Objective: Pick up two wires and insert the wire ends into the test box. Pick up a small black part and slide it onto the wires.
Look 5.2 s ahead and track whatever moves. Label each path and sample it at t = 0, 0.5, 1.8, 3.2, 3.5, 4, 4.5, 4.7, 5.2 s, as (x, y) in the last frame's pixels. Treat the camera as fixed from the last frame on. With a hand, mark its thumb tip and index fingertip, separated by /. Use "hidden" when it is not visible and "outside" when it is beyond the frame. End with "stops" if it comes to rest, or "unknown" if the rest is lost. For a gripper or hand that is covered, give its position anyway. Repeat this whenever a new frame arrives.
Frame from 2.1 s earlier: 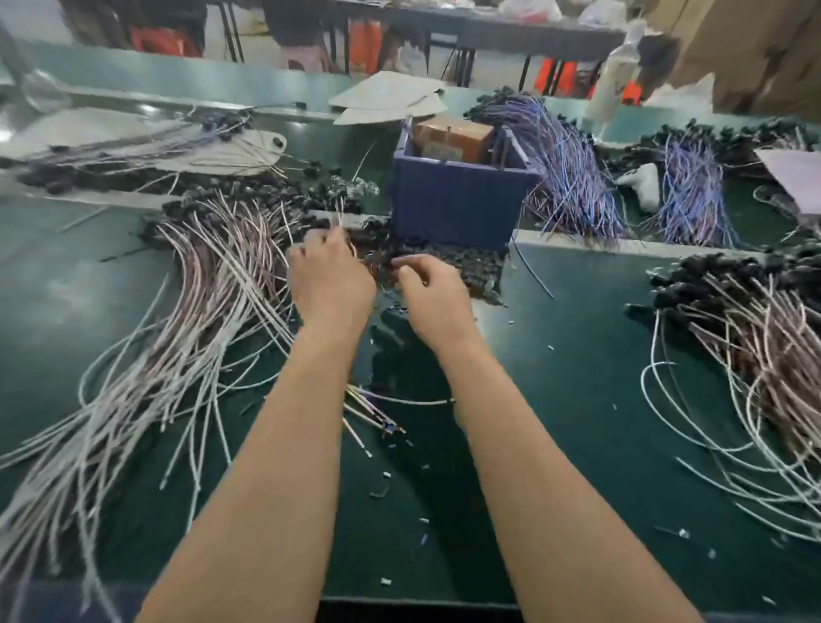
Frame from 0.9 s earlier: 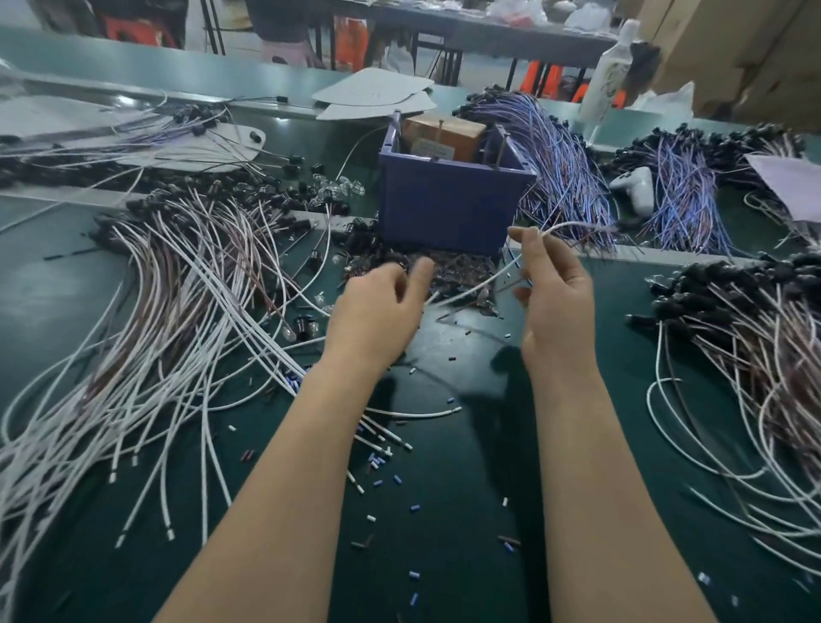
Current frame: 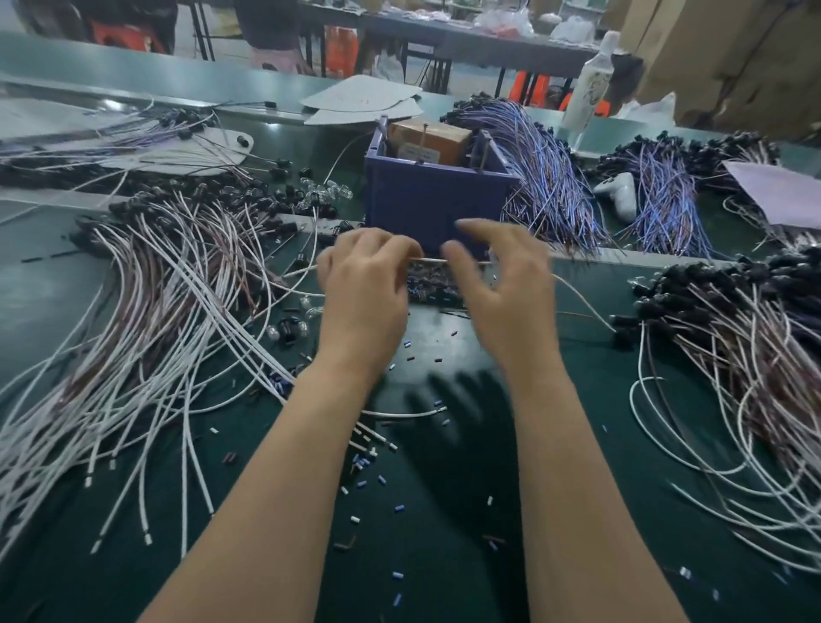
white and brown wire pair with black socket: (488, 263) (441, 334) (473, 393) (435, 322) (440, 319) (448, 310) stops
left hand: (394, 260)/(412, 248) (340, 226)/(375, 235) (420, 277)/(419, 308) (372, 239)/(387, 230) (367, 250)/(378, 233) (385, 209)/(393, 194) (397, 208)/(406, 189) stops
right hand: (451, 241)/(454, 239) (402, 317)/(391, 326) (446, 292)/(452, 297) (482, 271)/(473, 258) (482, 251)/(474, 235) (479, 231)/(493, 198) (477, 234)/(476, 207) stops

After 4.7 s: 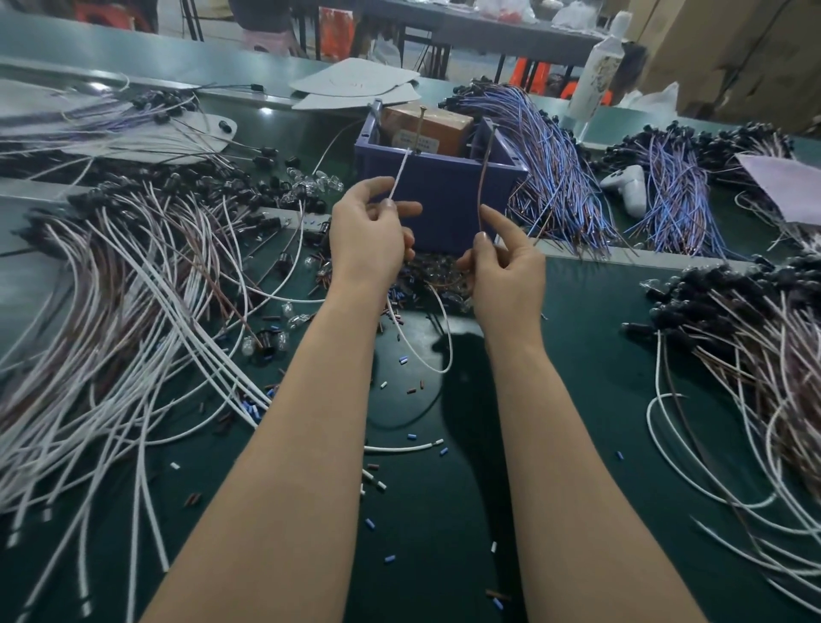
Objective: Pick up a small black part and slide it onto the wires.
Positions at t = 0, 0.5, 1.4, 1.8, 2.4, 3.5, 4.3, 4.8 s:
white and brown wire pair with black socket: (444, 316) (444, 317) (441, 346) (445, 335) (438, 333) (440, 313) (440, 322) (436, 327)
left hand: (383, 203)/(391, 183) (390, 204)/(396, 182) (430, 275)/(400, 285) (428, 286)/(417, 283) (436, 285)/(436, 280) (422, 268)/(438, 251) (422, 266)/(427, 272) (417, 268)/(422, 273)
right hand: (482, 234)/(479, 204) (480, 236)/(476, 206) (446, 293)/(429, 309) (468, 279)/(454, 280) (448, 263)/(435, 270) (450, 269)/(436, 256) (439, 255)/(441, 250) (430, 263)/(434, 259)

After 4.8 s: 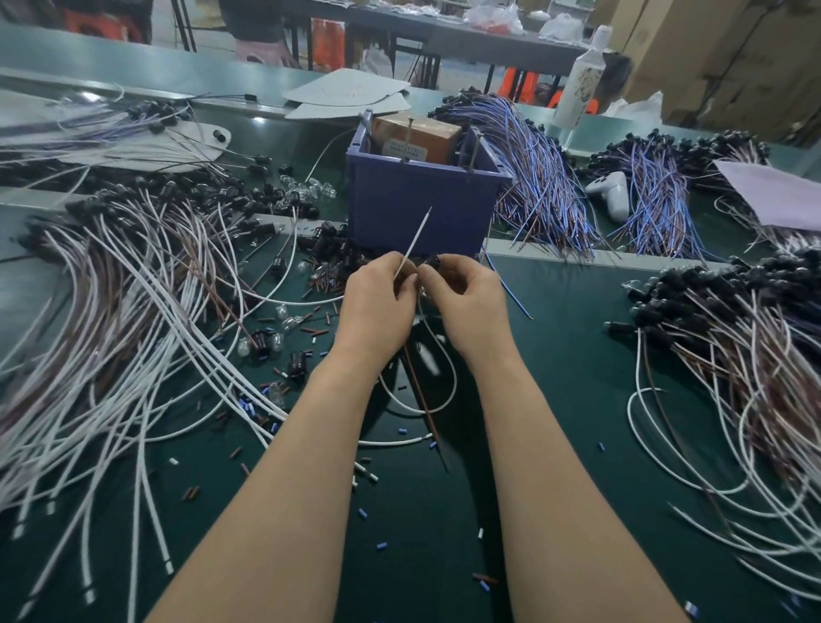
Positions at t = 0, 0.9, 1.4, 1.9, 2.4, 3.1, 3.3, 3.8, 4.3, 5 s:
white and brown wire pair with black socket: (427, 328) (430, 324) (431, 332) (433, 338) (433, 330) (431, 319) (427, 318) (426, 303) (422, 304) (422, 318)
left hand: (407, 270)/(412, 275) (411, 281)/(417, 277) (424, 273)/(431, 258) (437, 289)/(442, 275) (421, 278)/(430, 263) (420, 259)/(427, 237) (413, 252)/(417, 237) (406, 264)/(420, 247) (402, 270)/(427, 249) (414, 268)/(424, 251)
right hand: (420, 266)/(424, 262) (425, 266)/(428, 260) (431, 279)/(423, 266) (443, 293)/(427, 283) (440, 278)/(430, 258) (431, 271)/(416, 259) (434, 273)/(422, 258) (444, 250)/(445, 239) (434, 250)/(430, 239) (436, 257)/(427, 247)

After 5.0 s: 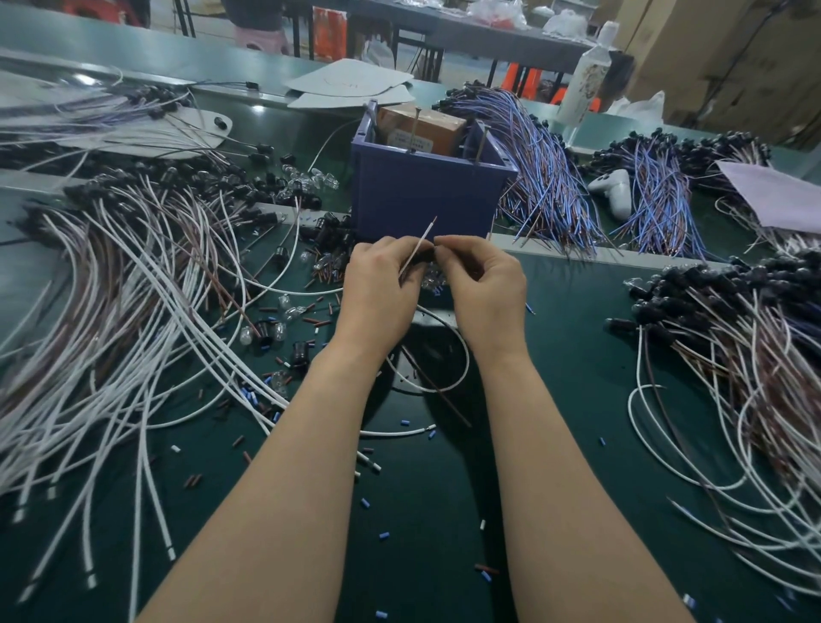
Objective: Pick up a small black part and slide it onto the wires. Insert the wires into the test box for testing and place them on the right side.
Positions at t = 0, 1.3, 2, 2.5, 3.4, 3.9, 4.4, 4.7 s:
white and brown wire pair with black socket: (426, 312) (423, 326) (439, 324) (395, 355) (420, 346) (431, 329) (439, 323) (444, 321)
left hand: (419, 261)/(429, 245) (439, 262)/(439, 255) (370, 205)/(387, 234) (281, 222)/(317, 218) (361, 249)/(376, 233) (361, 217)/(378, 213) (390, 214)/(397, 203) (383, 206)/(391, 190)
right hand: (441, 251)/(432, 241) (447, 253)/(444, 251) (490, 252)/(493, 261) (378, 336)/(367, 332) (424, 254)/(413, 254) (491, 273)/(495, 255) (494, 210)/(500, 201) (494, 201)/(493, 186)

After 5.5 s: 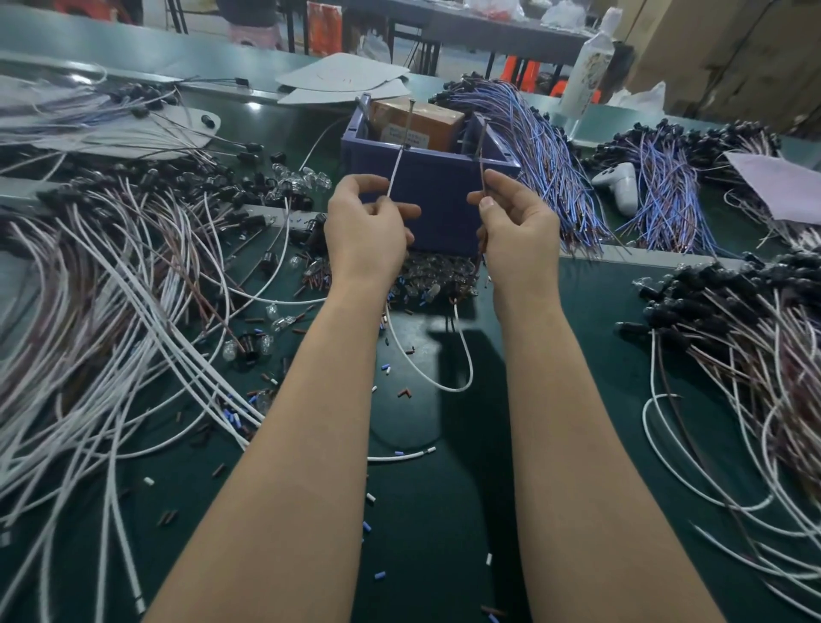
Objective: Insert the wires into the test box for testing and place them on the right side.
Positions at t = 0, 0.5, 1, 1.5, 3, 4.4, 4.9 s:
white and brown wire pair with black socket: (458, 324) (460, 323) (460, 322) (460, 321) (459, 323) (424, 313) (443, 292)
left hand: (379, 199)/(387, 184) (379, 192)/(388, 176) (372, 197)/(381, 182) (387, 189)/(396, 176) (392, 191)/(401, 178) (425, 266)/(425, 256) (418, 254)/(428, 233)
right hand: (487, 203)/(482, 175) (486, 207)/(480, 180) (490, 209)/(486, 182) (481, 205)/(474, 180) (476, 211)/(475, 180) (450, 263)/(446, 257) (420, 256)/(418, 250)

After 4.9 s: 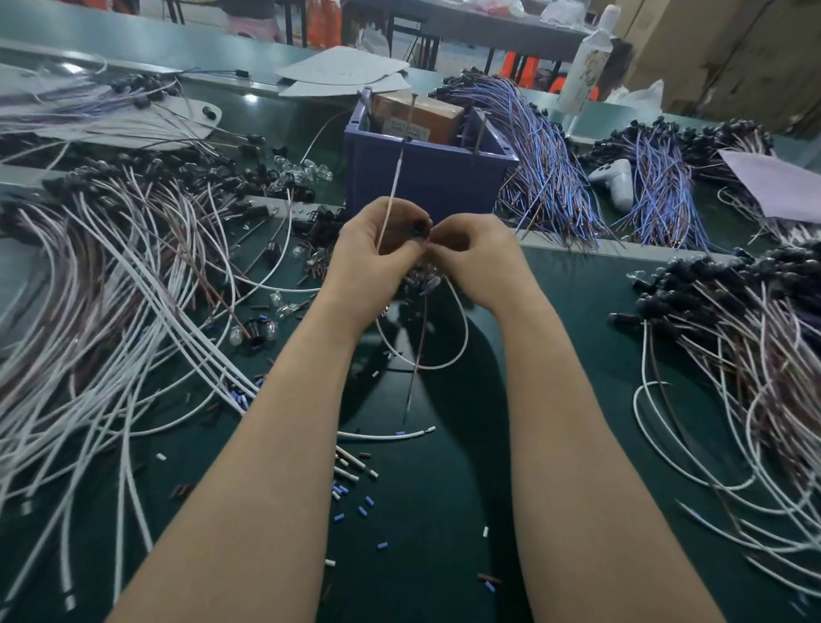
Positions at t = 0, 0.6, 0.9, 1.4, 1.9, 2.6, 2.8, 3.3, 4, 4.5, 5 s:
white and brown wire pair with black socket: (443, 280) (429, 293) (429, 268) (434, 274) (434, 288) (435, 274) (435, 275) (432, 276) (424, 294) stops
small clear bulb: hidden hidden hidden hidden hidden hidden (452, 215) (431, 216) (444, 217) (440, 216) hidden
left hand: (418, 243)/(428, 222) (424, 250)/(434, 228) (401, 230)/(405, 208) (415, 223)/(422, 235) (422, 242)/(425, 244) (418, 250)/(422, 232) (419, 244)/(420, 227) (420, 237)/(425, 224) (432, 232)/(432, 223) (427, 233)/(434, 228) (435, 235)/(435, 238)
right hand: (420, 246)/(419, 240) (431, 245)/(420, 239) (418, 220)/(409, 204) (416, 202)/(421, 207) (434, 220)/(440, 213) (463, 271)/(466, 266) (448, 224)/(442, 206) (438, 210)/(432, 204) (444, 205)/(444, 212) (447, 212)/(435, 223) (435, 219)/(431, 226)

